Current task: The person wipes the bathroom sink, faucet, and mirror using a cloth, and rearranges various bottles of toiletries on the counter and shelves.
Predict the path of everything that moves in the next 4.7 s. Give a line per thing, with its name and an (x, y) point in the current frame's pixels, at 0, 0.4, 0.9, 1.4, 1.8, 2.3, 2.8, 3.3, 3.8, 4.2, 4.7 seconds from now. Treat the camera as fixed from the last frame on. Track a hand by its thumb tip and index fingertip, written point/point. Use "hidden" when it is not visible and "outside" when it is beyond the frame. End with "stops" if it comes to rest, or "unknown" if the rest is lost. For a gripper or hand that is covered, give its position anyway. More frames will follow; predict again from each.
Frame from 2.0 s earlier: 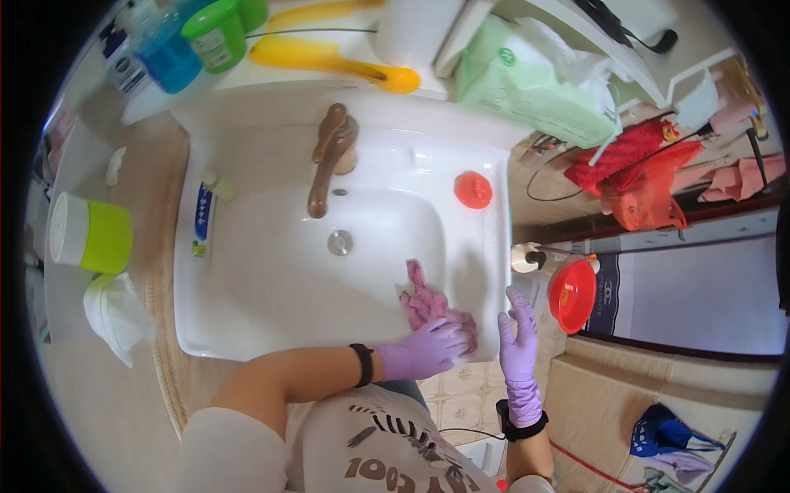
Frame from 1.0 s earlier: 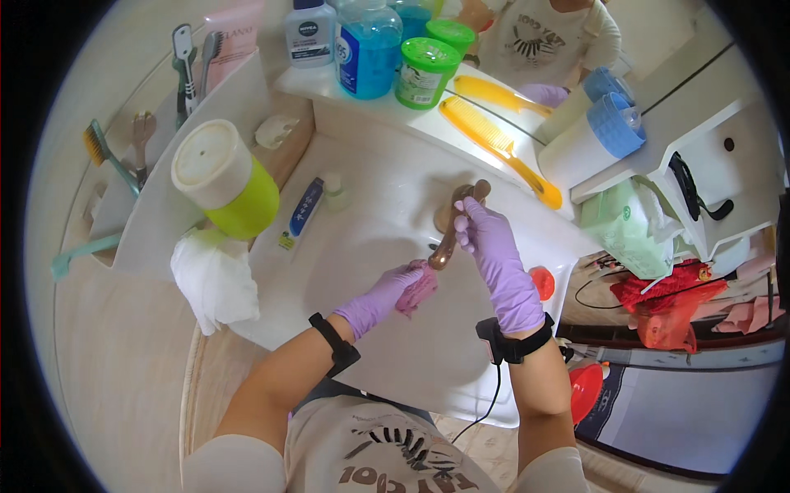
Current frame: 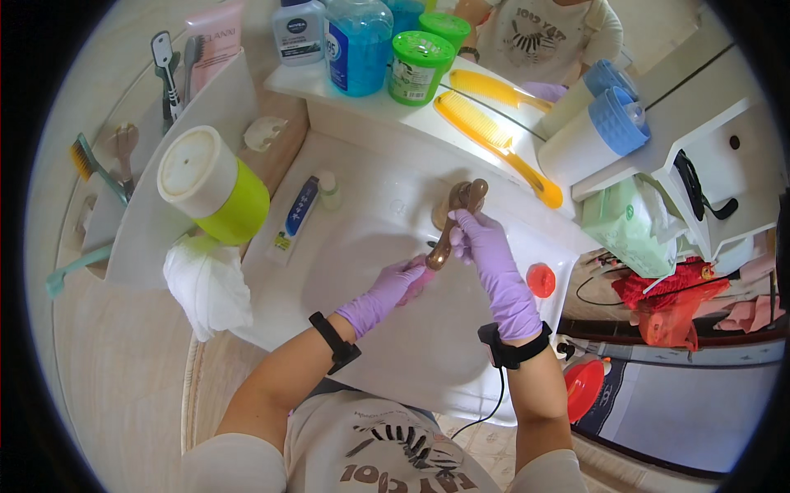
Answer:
pink cloth: (416, 282) (394, 292) (344, 255) (346, 283) (370, 190) (391, 181) (385, 177) (499, 209) (510, 186) (563, 212) hidden
left hand: (421, 263)/(427, 258) (395, 277)/(400, 273) (309, 282)/(311, 264) (269, 300)/(274, 290) (274, 301)/(277, 291) (276, 297)/(279, 290) (281, 292)/(284, 287) (291, 292)/(294, 289) (307, 294)/(309, 291) (313, 288)/(315, 288) (319, 282)/(320, 281)
right hand: (461, 204)/(451, 212) (407, 282)/(397, 281) (354, 268)/(346, 257) (341, 293)/(339, 285) (349, 205)/(358, 191) (379, 189)/(388, 179) (393, 192)/(399, 180) (482, 217)/(486, 200) (525, 189)/(524, 190) (567, 204)/(566, 201) (607, 218)/(611, 216)

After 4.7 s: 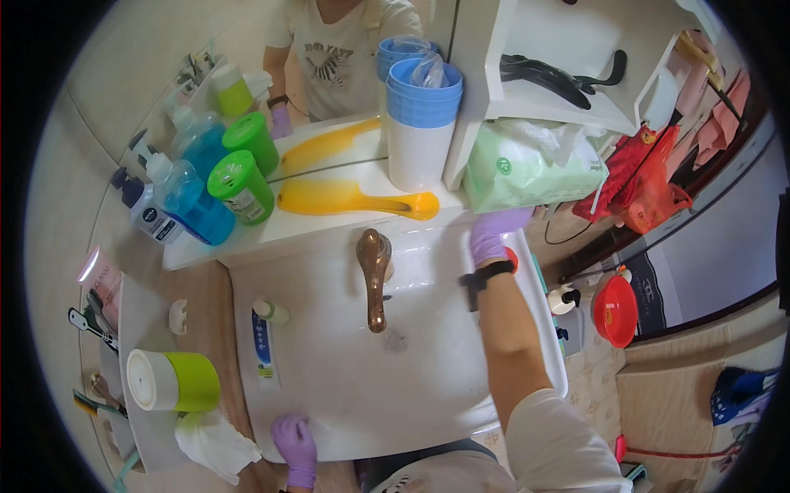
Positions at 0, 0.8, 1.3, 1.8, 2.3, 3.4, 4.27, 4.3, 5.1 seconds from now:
pink cloth: hidden hidden hidden (411, 263) (309, 275) (255, 292) (283, 285) (277, 289) (264, 290)
left hand: (304, 420)/(305, 419) (303, 433)/(304, 431) (296, 432)/(297, 432) (293, 439)/(293, 438) (284, 442)/(286, 442) (283, 447)/(283, 446) (279, 440)/(279, 438) stops
right hand: (505, 195)/(509, 187) (438, 212)/(454, 202) (398, 222)/(417, 203) (412, 272)/(413, 267) (302, 279)/(312, 269) (249, 289)/(248, 281) (250, 263)/(258, 253) (240, 268)/(247, 258) (234, 291)/(241, 284)

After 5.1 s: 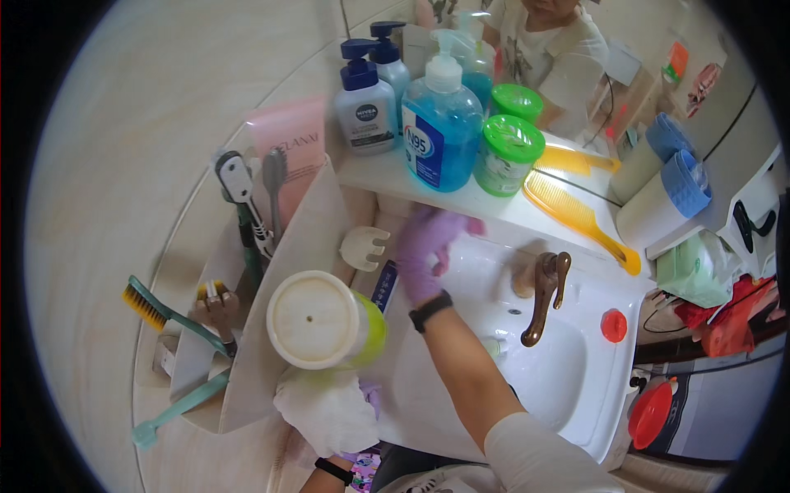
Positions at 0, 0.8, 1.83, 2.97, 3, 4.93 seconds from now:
pink cloth: (454, 234) (472, 263) (443, 271) (419, 257) (412, 259) (494, 274)
blue toothpaste tube: (384, 287) (384, 287) (384, 287) (384, 287) (384, 287) (380, 354)
right hand: (418, 218)/(429, 215) (451, 260)/(471, 250) (436, 280)/(435, 269) (416, 266)/(412, 250) (411, 269)/(408, 254) (489, 271)/(485, 270)

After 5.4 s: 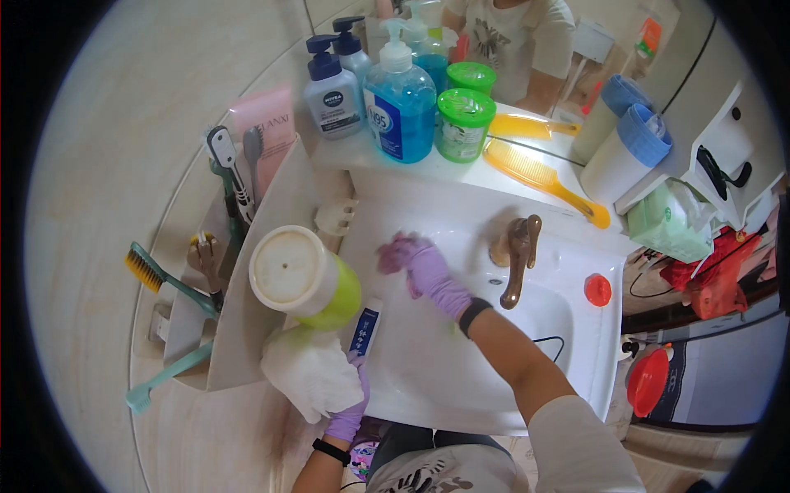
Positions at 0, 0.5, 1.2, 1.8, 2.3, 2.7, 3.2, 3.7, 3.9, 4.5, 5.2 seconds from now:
pink cloth: (397, 253) (368, 256) (439, 262) (378, 249) (362, 324) (370, 334) (554, 406) (620, 324) (618, 367) (627, 359) (581, 372)
blue toothpaste tube: (364, 333) (361, 337) (357, 339) (376, 336) (338, 412) (343, 424) (452, 393) (580, 345) (596, 332) (627, 352) (617, 402)
left hand: (363, 366)/(364, 358) (361, 366)/(356, 351) (356, 372)/(353, 358) (385, 352)/(359, 329) (352, 410)/(329, 396) (359, 426)/(332, 409) (457, 406)/(436, 384) (578, 362)/(569, 340) (594, 349)/(586, 331) (639, 353)/(633, 346) (611, 360)/(605, 351)
right hand: (408, 260)/(398, 248) (379, 275)/(362, 260) (444, 282)/(442, 259) (386, 262)/(369, 245) (370, 329)/(361, 328) (353, 349)/(350, 319) (551, 418)/(537, 411) (613, 343)/(623, 326) (609, 383)/(617, 367) (626, 379)/(640, 361) (613, 403)/(605, 406)

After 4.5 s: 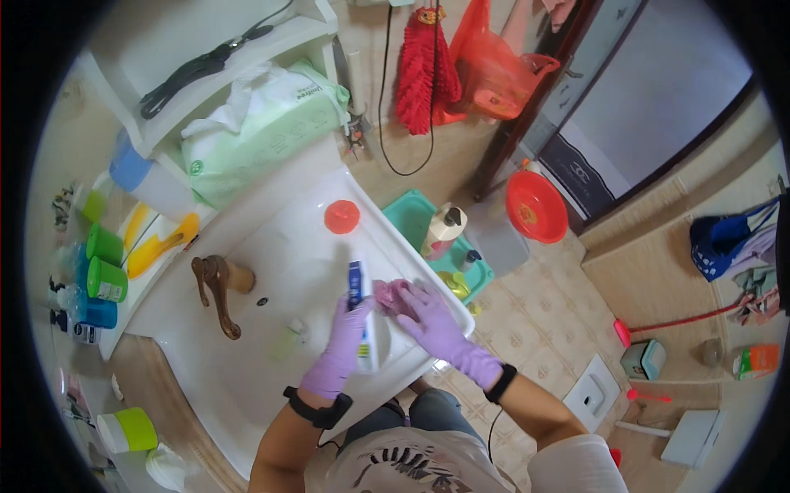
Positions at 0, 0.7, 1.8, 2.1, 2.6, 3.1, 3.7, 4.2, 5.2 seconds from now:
pink cloth: (393, 297) (413, 313) stops
blue toothpaste tube: (359, 308) (491, 298) hidden hidden hidden (468, 271) stops
small pale green bottle: (288, 341) (288, 341) (307, 347) (351, 331) (464, 268) hidden hidden hidden hidden
round red lid: (342, 217) (342, 217) (342, 217) (342, 217) (342, 217) (342, 217) (342, 217) (341, 235) (432, 221)
left hand: (371, 299)/(367, 293) (350, 330)/(346, 322) (298, 367)/(288, 359) (336, 352)/(324, 327) (370, 313)/(347, 278) (334, 340)/(315, 320) (325, 374)/(304, 353) (295, 402)/(273, 381) (286, 419)/(272, 405)
right hand: (402, 322)/(402, 290) (489, 300)/(486, 307) (383, 355)/(371, 337) (348, 328)/(348, 302) (480, 256)/(486, 245) (483, 272)/(489, 269) (484, 277)/(492, 268) (323, 242)/(320, 227) (402, 223)/(403, 219)

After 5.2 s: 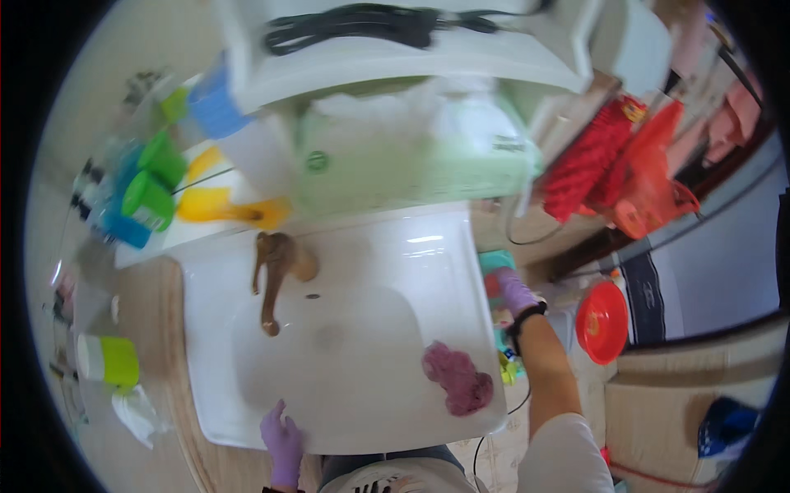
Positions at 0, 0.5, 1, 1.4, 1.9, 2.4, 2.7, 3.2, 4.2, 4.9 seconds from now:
pink cloth: (458, 378) (429, 381) (424, 369) (427, 360) (431, 349) stops
yellow comb: (232, 210) (232, 210) (232, 210) (215, 246) (312, 332) (540, 360) (506, 349) hidden hidden hidden
blue soap pump bottle: (122, 222) (122, 222) (122, 222) (122, 222) (122, 222) (122, 222) (122, 222) (122, 222) (136, 295) (220, 371)
green lidded jar: (149, 202) (149, 202) (149, 202) (149, 202) (149, 202) (149, 202) (149, 202) (149, 202) (149, 202) (207, 279)
left hand: (275, 426)/(266, 408) (256, 452)/(245, 437) (169, 304)/(221, 297) (177, 342)/(198, 339) (263, 433)/(265, 418) (297, 396)/(304, 385) (305, 407)/(309, 396) (139, 395)/(108, 372) (97, 369)/(74, 359) (193, 433)/(155, 404)
right hand: (471, 280)/(472, 275) (407, 421)/(396, 406) (373, 422)/(364, 403) (287, 449)/(279, 426) (328, 426)/(328, 416) (543, 379)/(536, 380) (514, 364)/(516, 367) (523, 394)/(529, 381) (88, 376)/(62, 328) (93, 348)/(88, 311)

